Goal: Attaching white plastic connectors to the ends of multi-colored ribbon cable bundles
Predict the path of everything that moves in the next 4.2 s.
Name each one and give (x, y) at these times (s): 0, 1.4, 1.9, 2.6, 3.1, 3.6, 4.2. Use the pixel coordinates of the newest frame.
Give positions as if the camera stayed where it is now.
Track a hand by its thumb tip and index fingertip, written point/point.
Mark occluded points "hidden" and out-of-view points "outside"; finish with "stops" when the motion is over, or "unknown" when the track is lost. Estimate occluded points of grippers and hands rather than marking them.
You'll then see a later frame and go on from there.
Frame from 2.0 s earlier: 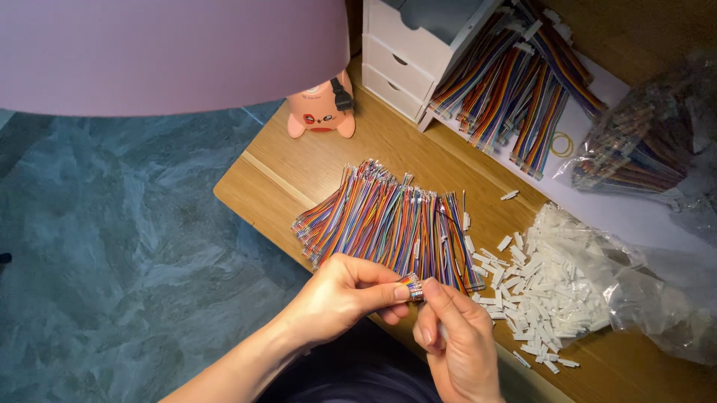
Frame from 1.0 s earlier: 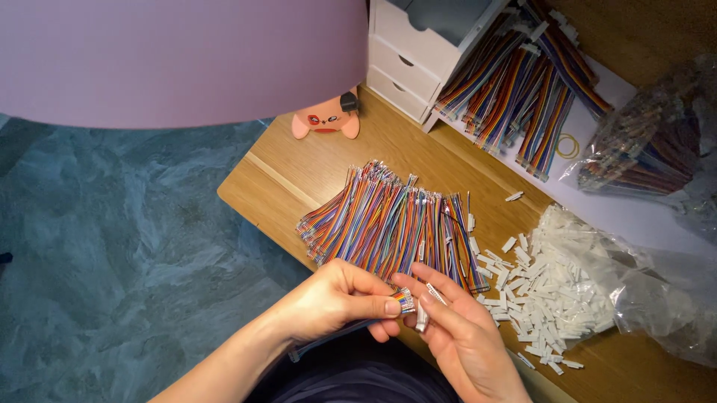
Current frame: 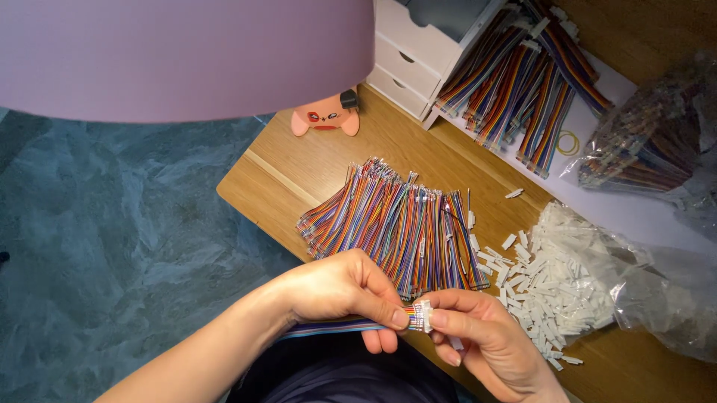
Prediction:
rainbow ribbon cable: (350, 326) (351, 323) (351, 321) (395, 309) (393, 311) (346, 299) (325, 298)
white plastic connector: (426, 316) (423, 315) (410, 315) (416, 307) (411, 309) (421, 300) (412, 304)
left hand: (402, 325)/(402, 334) (412, 322)/(401, 330) (401, 323)/(385, 334) (412, 310)/(384, 330) (400, 311)/(387, 332) (412, 308)/(401, 296) (416, 310)/(406, 312)
right hand: (431, 320)/(416, 310) (426, 319)/(420, 313) (410, 320)/(408, 313) (418, 309)/(410, 302) (413, 311)/(407, 306) (424, 298)/(417, 296) (416, 305)/(414, 299)

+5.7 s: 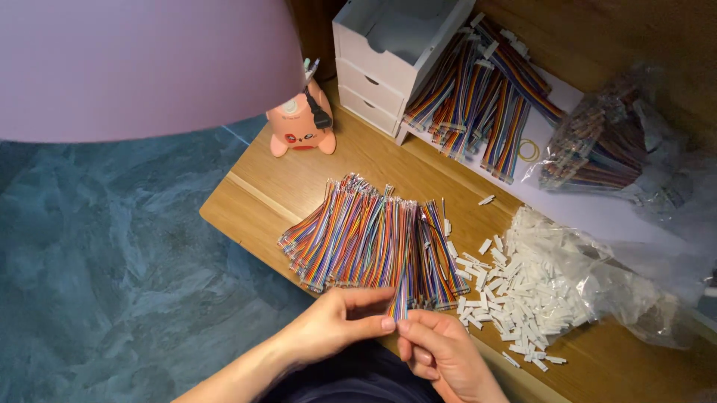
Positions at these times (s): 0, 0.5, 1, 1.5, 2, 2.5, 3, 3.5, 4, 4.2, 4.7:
rainbow ribbon cable: (402, 285) (396, 269) (363, 285) (356, 336) (356, 329) (401, 297) (401, 299) (396, 301) (383, 303) (385, 314) (391, 332)
white plastic connector: hidden hidden hidden hidden hidden hidden hidden hidden (409, 336) (415, 343) (411, 351)
left hand: (390, 325)/(397, 292) (398, 317)/(396, 338) (356, 223)/(373, 221) (402, 299)/(405, 318) (397, 297)/(399, 312) (402, 302)/(402, 319) (400, 304)/(405, 313) (400, 306)/(397, 327) (386, 309)/(392, 320) (384, 322)/(386, 338) (392, 338)/(393, 352)
right hand: (398, 325)/(402, 339) (388, 339)/(399, 357) (378, 356)/(363, 359) (418, 276)/(392, 296) (410, 284)/(391, 288) (414, 279)/(420, 307) (418, 284)/(430, 323) (418, 289)/(422, 343) (404, 325)/(399, 280) (403, 314)/(399, 280) (400, 327)/(382, 317)

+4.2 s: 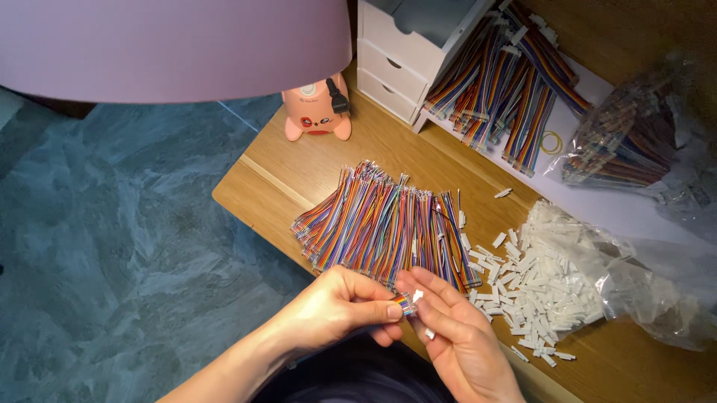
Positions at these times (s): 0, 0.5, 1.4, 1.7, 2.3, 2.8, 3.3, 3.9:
rainbow ribbon cable: (401, 303) (407, 322) (344, 332) (342, 332) (385, 331) (381, 305) (377, 261) hidden
white plastic connector: (417, 298) (407, 308) (413, 320) (411, 317) (400, 329) (404, 305) (436, 258) hidden
white plastic connector: (429, 334) (424, 342) (442, 349) (447, 351) (440, 337) (442, 319) hidden hidden
left hand: (401, 312)/(402, 327) (408, 328)/(408, 341) (399, 328)/(385, 342) (399, 327)/(383, 340) (392, 336)/(372, 358) (394, 312)/(363, 318) (368, 260)/(352, 277) (389, 279)/(371, 264)
right hand: (419, 304)/(413, 271) (413, 317)/(395, 306) (417, 323)/(405, 310) (415, 320)/(409, 311) (400, 332)/(398, 326) (407, 308)/(403, 303) (455, 287)/(448, 279) (416, 287)/(412, 292)

